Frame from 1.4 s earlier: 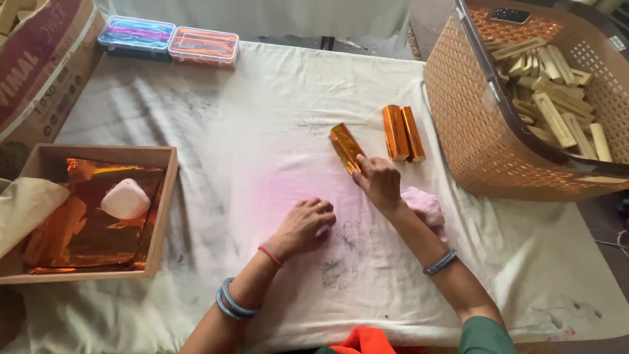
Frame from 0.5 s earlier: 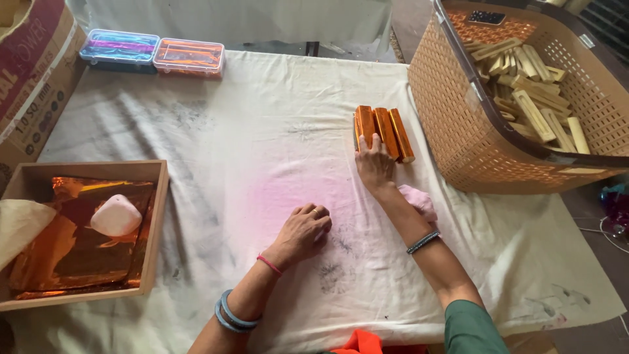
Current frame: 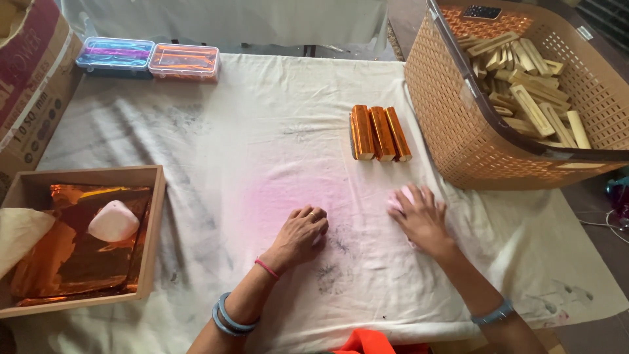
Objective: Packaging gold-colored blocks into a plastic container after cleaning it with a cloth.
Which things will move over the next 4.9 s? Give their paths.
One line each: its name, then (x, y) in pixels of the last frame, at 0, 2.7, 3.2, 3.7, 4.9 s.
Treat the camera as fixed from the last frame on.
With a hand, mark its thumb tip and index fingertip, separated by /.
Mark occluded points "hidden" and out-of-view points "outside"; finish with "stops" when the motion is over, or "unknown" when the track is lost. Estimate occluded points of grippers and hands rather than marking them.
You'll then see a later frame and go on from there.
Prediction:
pink cloth: (409, 202) (467, 215) (467, 215) (467, 215) (339, 124)
right hand: (389, 211)/(395, 190) (336, 196)/(332, 179) (342, 197)/(337, 180) (343, 196)/(337, 180) (333, 134)/(333, 120)

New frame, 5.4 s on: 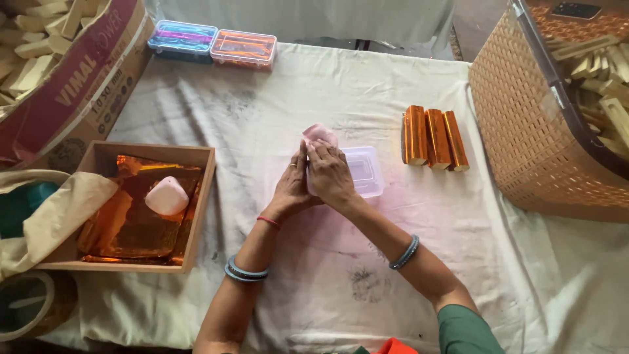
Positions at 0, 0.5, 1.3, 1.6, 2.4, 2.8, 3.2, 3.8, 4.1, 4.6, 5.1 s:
pink cloth: (319, 139) (369, 157) (402, 169) (396, 175) (341, 155) (327, 173) (310, 170) (357, 163) (337, 186) (316, 185) (396, 158)
clear plastic hinged container: (346, 173) (338, 175) (354, 167) (354, 166) (333, 187) (342, 185) (344, 181) (334, 187) (339, 186) (344, 184) (347, 180)
left hand: (331, 202)/(298, 140) (330, 202)/(298, 141) (333, 181)/(319, 151) (306, 159)/(325, 185) (305, 164)/(315, 163) (309, 165)/(311, 155) (308, 165)/(295, 144) (317, 182)/(291, 155) (336, 227)/(298, 165) (331, 223)/(291, 164) (335, 216)/(304, 155)
right hand: (312, 162)/(310, 143) (355, 175)/(351, 166) (405, 156)/(396, 149) (390, 161)/(390, 165) (335, 170)/(333, 150) (330, 174)/(325, 168) (307, 191)/(304, 173) (359, 181)/(354, 167) (339, 202)/(332, 195) (319, 199)/(309, 187) (393, 161)/(391, 151)

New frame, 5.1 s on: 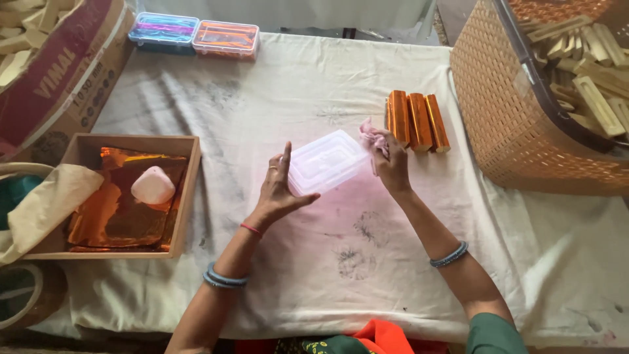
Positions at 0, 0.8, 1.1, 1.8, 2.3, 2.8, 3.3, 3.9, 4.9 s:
pink cloth: (374, 140) (389, 205) (389, 205) (389, 205) (394, 130) (303, 135) (296, 151) (350, 128) (303, 164)
clear plastic hinged container: (327, 163) (331, 165) (336, 169) (328, 168) stops
left hand: (317, 199)/(285, 140) (316, 200)/(292, 135) (316, 206)/(299, 139) (291, 131)/(297, 143) (284, 134)/(298, 129) (281, 132)/(298, 115) (274, 134)/(302, 118) (287, 137)/(313, 127) (276, 134)/(306, 125)
right hand: (372, 144)/(370, 134) (358, 185)/(352, 159) (361, 182)/(354, 158) (374, 177)/(385, 147) (382, 147)/(387, 134) (311, 140)/(299, 135) (308, 158)/(294, 144) (362, 135)/(352, 128) (319, 168)/(304, 161)

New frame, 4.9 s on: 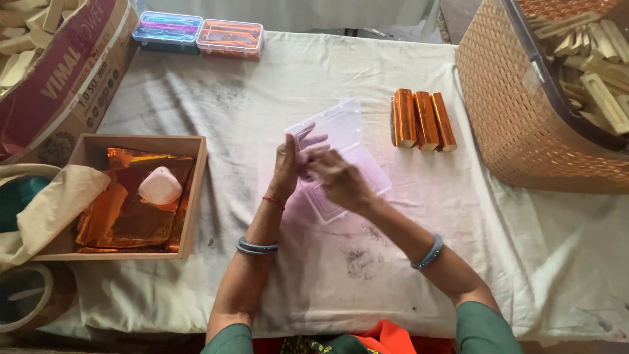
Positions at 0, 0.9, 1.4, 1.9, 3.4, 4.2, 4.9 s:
pink cloth: (313, 163) (331, 161) (353, 161) (329, 163) (338, 152) (341, 160) (341, 166)
clear plastic hinged container: (339, 171) (341, 148) (350, 155) (334, 144) (337, 148) (342, 148) (344, 151)
left hand: (285, 133)/(314, 124) (314, 134)/(328, 135) (337, 152)/(341, 139) (308, 137)/(319, 129) (315, 147)/(319, 138) (320, 149)/(323, 133) (324, 150)/(327, 139)
right hand: (327, 167)/(312, 160) (329, 167)/(318, 162) (355, 163)/(353, 158) (330, 169)/(326, 163) (343, 167)/(336, 168) (343, 164)/(347, 158) (342, 167)/(340, 166)

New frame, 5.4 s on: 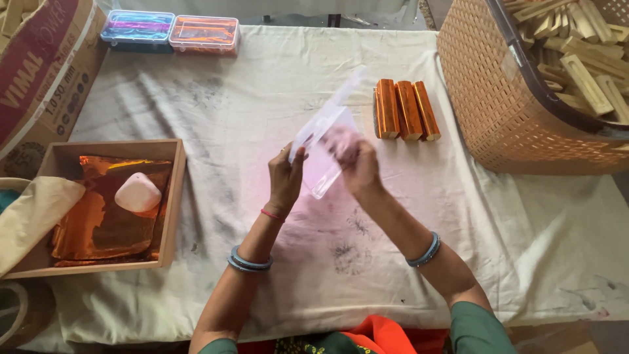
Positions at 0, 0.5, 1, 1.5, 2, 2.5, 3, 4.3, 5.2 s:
pink cloth: (341, 144) (305, 175) (331, 142) (329, 143) (370, 125) (306, 182) (361, 126) (357, 128) (345, 140)
clear plastic hinged container: (325, 146) (316, 143) (318, 149) (319, 150) (261, 120) (264, 125) (308, 141) (301, 140) (319, 139)
left hand: (304, 146)/(309, 135) (291, 146)/(294, 134) (293, 142)/(300, 138) (299, 144)/(303, 140) (229, 134)/(250, 127) (234, 146)/(254, 135) (266, 134)/(291, 137) (272, 134)/(290, 138) (301, 158)/(312, 159)
right hand: (346, 145)/(340, 144) (307, 180)/(301, 167) (325, 152)/(323, 153) (326, 152)/(318, 146) (376, 131)/(368, 134) (302, 181)/(309, 174) (367, 141)/(364, 136) (357, 142)/(352, 135) (345, 149)/(346, 145)

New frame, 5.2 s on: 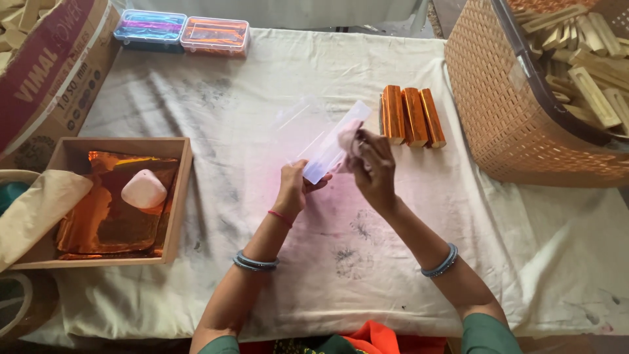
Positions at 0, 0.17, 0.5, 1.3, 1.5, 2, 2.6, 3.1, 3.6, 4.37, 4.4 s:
pink cloth: (350, 142) (333, 152) (310, 184) (369, 128) (344, 157) (403, 131) (330, 135) (319, 141) (365, 169) (303, 182) (309, 185)
clear plastic hinged container: (323, 141) (319, 139) (320, 135) (329, 139) (325, 135) (323, 162) (318, 168) (319, 171) (328, 173) stops
left hand: (306, 159)/(316, 160) (302, 160)/(312, 159) (301, 157)/(317, 156) (318, 167)/(331, 160) (309, 154)/(319, 149) (293, 163)/(298, 129) (298, 164)/(272, 128) (294, 163)/(275, 125) (290, 160)/(290, 130) (297, 165)/(288, 124) (293, 166)/(290, 124)
right hand: (350, 151)/(351, 147) (329, 166)/(333, 163) (311, 196)/(305, 192) (366, 138)/(367, 127) (342, 163)/(344, 156) (405, 132)/(409, 123) (330, 150)/(327, 139) (319, 151)/(316, 146) (365, 181)/(367, 172) (318, 188)/(309, 188) (323, 190)/(316, 191)

